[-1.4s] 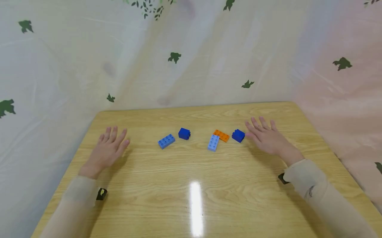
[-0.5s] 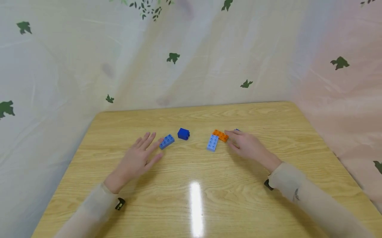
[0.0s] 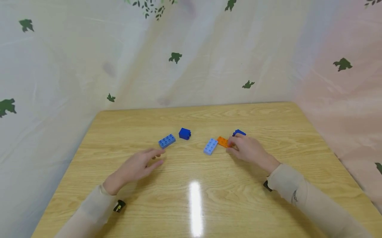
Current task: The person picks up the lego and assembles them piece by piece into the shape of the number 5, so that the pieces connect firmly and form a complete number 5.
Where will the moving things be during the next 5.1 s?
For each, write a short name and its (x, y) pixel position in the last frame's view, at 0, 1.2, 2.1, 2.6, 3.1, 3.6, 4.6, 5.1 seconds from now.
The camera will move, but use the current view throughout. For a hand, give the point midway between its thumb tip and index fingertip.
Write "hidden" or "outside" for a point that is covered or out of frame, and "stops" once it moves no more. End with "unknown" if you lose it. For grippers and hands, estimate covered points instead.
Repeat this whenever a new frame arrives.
orange flat 2x4 lego plate: (224, 142) (204, 167) (200, 161) (199, 161) (200, 161) (200, 162) (199, 165) (197, 165)
dark blue 2x2 lego brick: (239, 134) (239, 134) (239, 134) (239, 134) (237, 135) (237, 136) (213, 150) (202, 157)
left hand: (165, 157) (191, 167) (194, 161) (195, 160) (196, 160) (195, 161) stops
right hand: (229, 150) (204, 166) (204, 161) (214, 144) (235, 130) (234, 133) (215, 150) (205, 157)

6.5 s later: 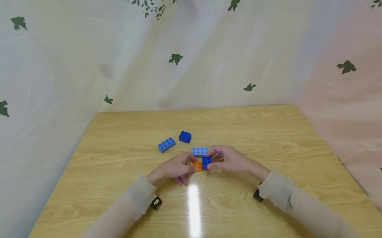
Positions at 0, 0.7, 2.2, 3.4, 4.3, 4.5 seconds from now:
left hand: (197, 165) (197, 165) (199, 149) (199, 146) (200, 155) (199, 155)
right hand: (207, 163) (207, 163) (209, 160) (208, 160) (210, 152) (209, 153)

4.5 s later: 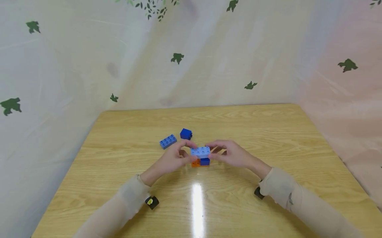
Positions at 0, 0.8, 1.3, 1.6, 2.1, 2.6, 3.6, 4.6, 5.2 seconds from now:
left hand: (197, 153) (198, 153) (197, 153) (197, 153) (197, 153) (197, 155) (190, 135) (191, 133) (190, 137)

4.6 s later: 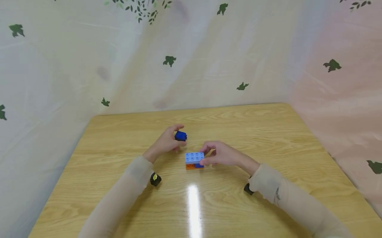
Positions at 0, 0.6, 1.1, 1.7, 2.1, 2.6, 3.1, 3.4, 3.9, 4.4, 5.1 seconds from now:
dark blue 2x2 lego brick: (181, 136) (182, 139) (183, 140) (184, 141) (185, 143) (189, 142) (188, 147) (189, 148) (188, 152) stops
left hand: (185, 134) (185, 139) (186, 138) (188, 141) (188, 142) (190, 141) (188, 146) (190, 147) (190, 153) stops

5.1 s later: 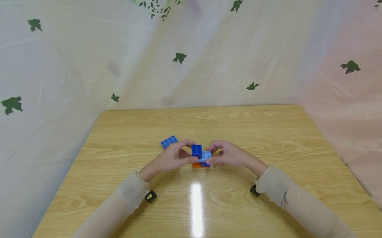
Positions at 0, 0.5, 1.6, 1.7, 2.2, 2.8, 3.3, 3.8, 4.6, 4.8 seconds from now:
left hand: (198, 154) (198, 154) (198, 154) (198, 154) (199, 153) (199, 154) (200, 155) (200, 156) (197, 159) (190, 157)

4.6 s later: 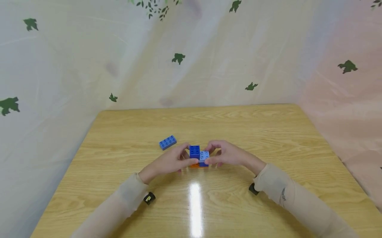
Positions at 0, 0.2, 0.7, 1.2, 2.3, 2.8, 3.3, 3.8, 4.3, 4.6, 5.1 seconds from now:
medium blue 2x4 lego plate: (168, 142) (168, 142) (168, 142) (168, 142) (169, 142) (184, 138) (197, 143) (200, 147) (201, 148) (200, 148) (203, 145)
left hand: (195, 159) (188, 157) (170, 142) (170, 143) (171, 143) (185, 140) (196, 145) (199, 148) stops

